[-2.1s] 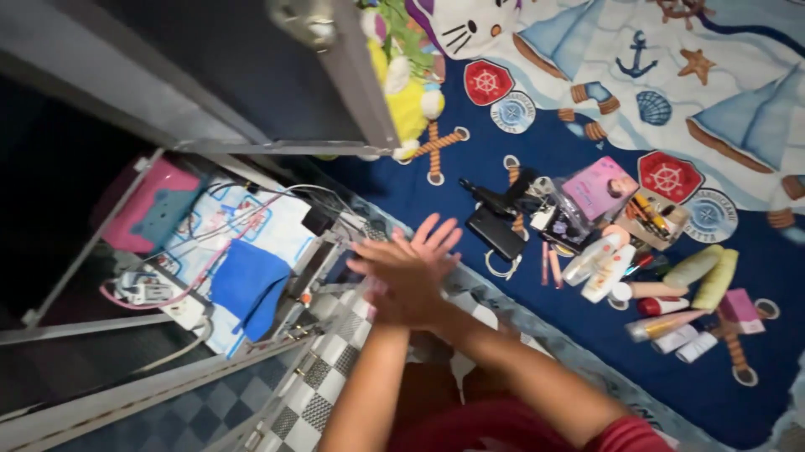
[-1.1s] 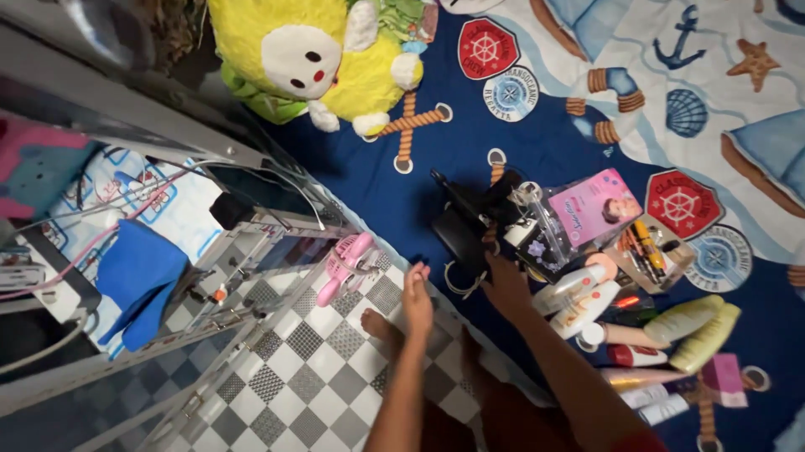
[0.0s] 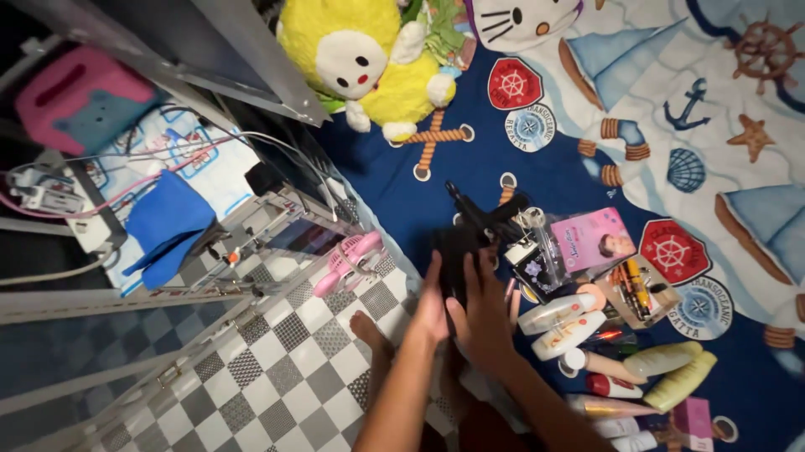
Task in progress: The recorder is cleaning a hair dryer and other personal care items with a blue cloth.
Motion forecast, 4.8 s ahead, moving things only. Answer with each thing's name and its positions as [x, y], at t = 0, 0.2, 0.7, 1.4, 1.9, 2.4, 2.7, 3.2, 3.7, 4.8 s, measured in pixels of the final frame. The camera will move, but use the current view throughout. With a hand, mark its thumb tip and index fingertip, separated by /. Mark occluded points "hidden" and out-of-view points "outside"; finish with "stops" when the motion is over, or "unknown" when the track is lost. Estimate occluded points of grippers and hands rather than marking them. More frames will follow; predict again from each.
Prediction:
black power bank: [455, 261] [463, 249] [455, 260] [488, 221] [507, 224] [478, 238] [503, 271] [482, 266] [476, 280] [559, 196]
left hand: [432, 253]/[474, 252] [439, 241]/[487, 235] [429, 216]/[484, 224] [514, 267]/[528, 227] [501, 312]/[508, 278] [461, 206]/[510, 209] [468, 220]/[520, 239] [459, 215]/[519, 231] [433, 223]/[475, 208] [505, 239]/[506, 220]
right hand: [449, 300]/[471, 256] [444, 260]/[451, 214] [427, 297]/[429, 264] [509, 240]/[489, 215] [521, 219]/[515, 207] [471, 247]/[495, 200] [492, 170]/[502, 124] [521, 145]/[525, 119] [448, 205]/[462, 153] [607, 166]/[522, 173]

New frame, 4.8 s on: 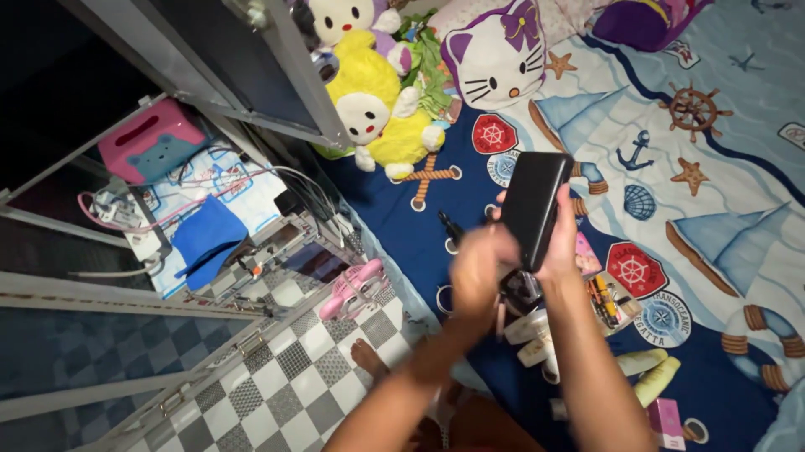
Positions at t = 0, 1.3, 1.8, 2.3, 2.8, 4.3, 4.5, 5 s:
black power bank: [533, 210] [214, 353] [239, 297] [426, 269] hidden [447, 178] [473, 209] [468, 222]
blue cloth: [209, 240] [180, 252] [203, 298] [413, 213] [431, 240] [465, 219] [499, 211] [549, 196]
left hand: [497, 241]/[497, 230] [216, 346]/[232, 327] [247, 295]/[281, 275] [406, 241]/[450, 252] [430, 226]/[467, 224] [427, 201]/[465, 190] [449, 204]/[455, 188] [450, 205]/[488, 194]
right hand: [565, 188]/[507, 196] [245, 255]/[232, 240] [291, 322]/[285, 275] [434, 200]/[447, 186] [431, 222]/[432, 198] [446, 230]/[466, 165] [482, 215]/[485, 178] [515, 186]/[521, 158]

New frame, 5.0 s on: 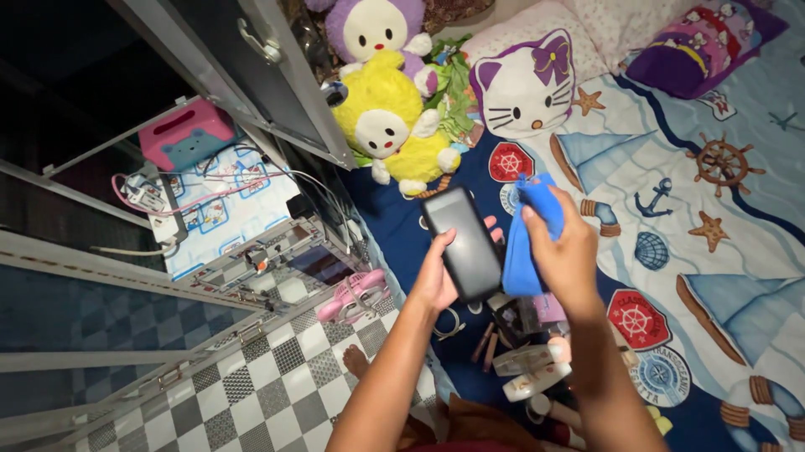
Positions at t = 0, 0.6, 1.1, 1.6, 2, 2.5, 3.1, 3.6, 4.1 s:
black power bank: [464, 245] [463, 267] [436, 292] stops
blue cloth: [531, 234] [512, 219] [507, 242] [503, 233] [467, 210] [472, 207] [468, 233] [456, 233] [421, 217]
left hand: [450, 226]/[489, 220] [459, 250]/[467, 243] [439, 287]/[427, 285] [463, 245]/[468, 242] [451, 204]/[458, 205] [404, 274]/[381, 270] [409, 202]/[411, 198] [413, 214]/[376, 173] [401, 243]/[397, 233]
right hand: [511, 217]/[521, 190] [540, 199]/[515, 189] [542, 230]/[525, 231] [519, 224]/[505, 219] [472, 220]/[470, 197] [512, 175]/[500, 159] [519, 165]/[497, 158] [482, 235]/[480, 188] [471, 253]/[458, 236]

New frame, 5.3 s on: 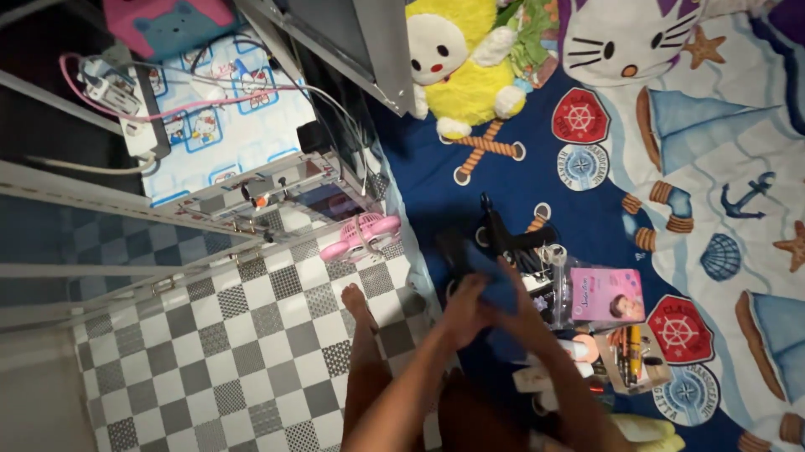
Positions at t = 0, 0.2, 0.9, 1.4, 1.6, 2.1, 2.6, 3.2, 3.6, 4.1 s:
black power bank: [453, 254] [453, 254] [473, 249] [533, 208] [532, 252] [536, 175] [531, 185] [532, 197] [534, 187] [518, 212]
blue cloth: [501, 301] [509, 273] [547, 290] [544, 236] [558, 198] [533, 232] [534, 256] [571, 288] [587, 288] [562, 300]
left hand: [481, 280]/[489, 275] [488, 256]/[490, 244] [487, 259]/[466, 250] [502, 220]/[549, 216] [517, 194]/[562, 186] [483, 167]/[557, 178] [483, 178]/[571, 203] [470, 159]/[574, 183] [464, 160]/[571, 171] [456, 166]/[544, 158]
right hand: [488, 307]/[500, 264] [511, 284]/[517, 264] [560, 296]/[555, 281] [524, 269]/[524, 225] [545, 222]/[549, 178] [552, 243]/[583, 171] [550, 271]/[534, 237] [545, 271]/[527, 235] [547, 285]/[534, 252] [578, 233]/[580, 203]

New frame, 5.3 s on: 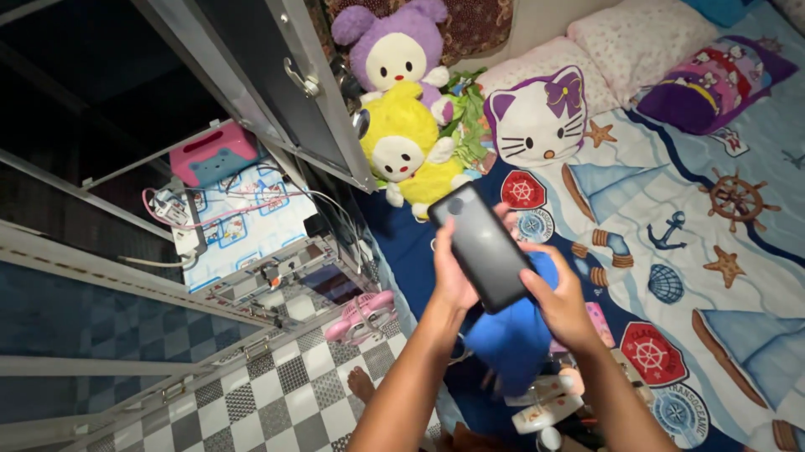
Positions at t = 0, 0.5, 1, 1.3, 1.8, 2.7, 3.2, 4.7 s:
black power bank: [484, 247] [486, 261] [487, 273] [488, 279] [481, 280] [488, 289] [451, 214] [466, 236]
blue cloth: [516, 329] [495, 280] [482, 256] [506, 265] [467, 229] [465, 224] [469, 254] [514, 238]
left hand: [453, 217]/[500, 205] [449, 237]/[491, 225] [460, 236]/[500, 238] [457, 235]/[505, 235] [452, 234]/[488, 228] [453, 241]/[499, 241] [428, 228]/[472, 216] [460, 231]/[488, 220]
right hand: [531, 269]/[531, 243] [466, 274]/[471, 230] [480, 254]/[468, 229] [503, 209]/[499, 183] [473, 237]/[477, 211] [459, 226]/[456, 203] [451, 281]/[437, 244] [527, 252]/[527, 215]

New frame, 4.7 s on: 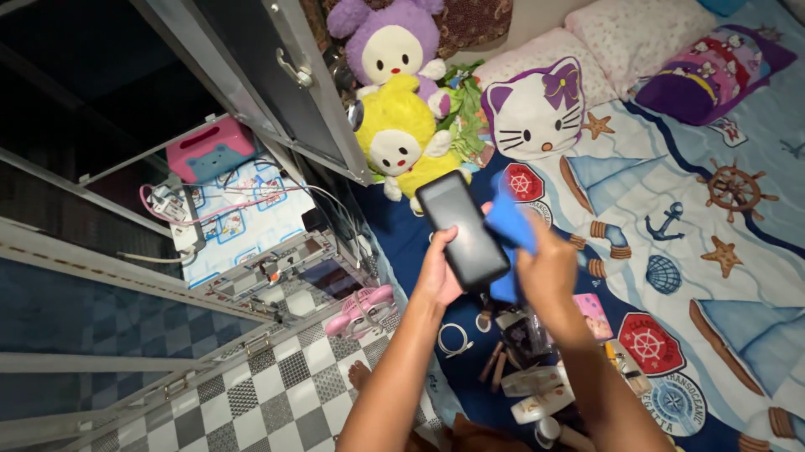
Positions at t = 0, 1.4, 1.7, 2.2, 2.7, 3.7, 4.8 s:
black power bank: [462, 231] [485, 261] [459, 208] [482, 275] [478, 255] [459, 233] [472, 252]
blue cloth: [509, 232] [505, 215] [461, 256] [474, 233] [485, 211] [502, 232] [486, 225]
left hand: [456, 226]/[484, 214] [447, 236]/[495, 240] [443, 242]/[475, 229] [463, 237]/[496, 240] [454, 238]/[492, 249] [429, 219]/[477, 211] [441, 217]/[490, 214]
right hand: [523, 246]/[523, 210] [511, 171]/[515, 165] [457, 257]/[450, 221] [463, 174]/[464, 163] [474, 191]/[468, 174] [487, 263]/[477, 228] [470, 178]/[462, 163]

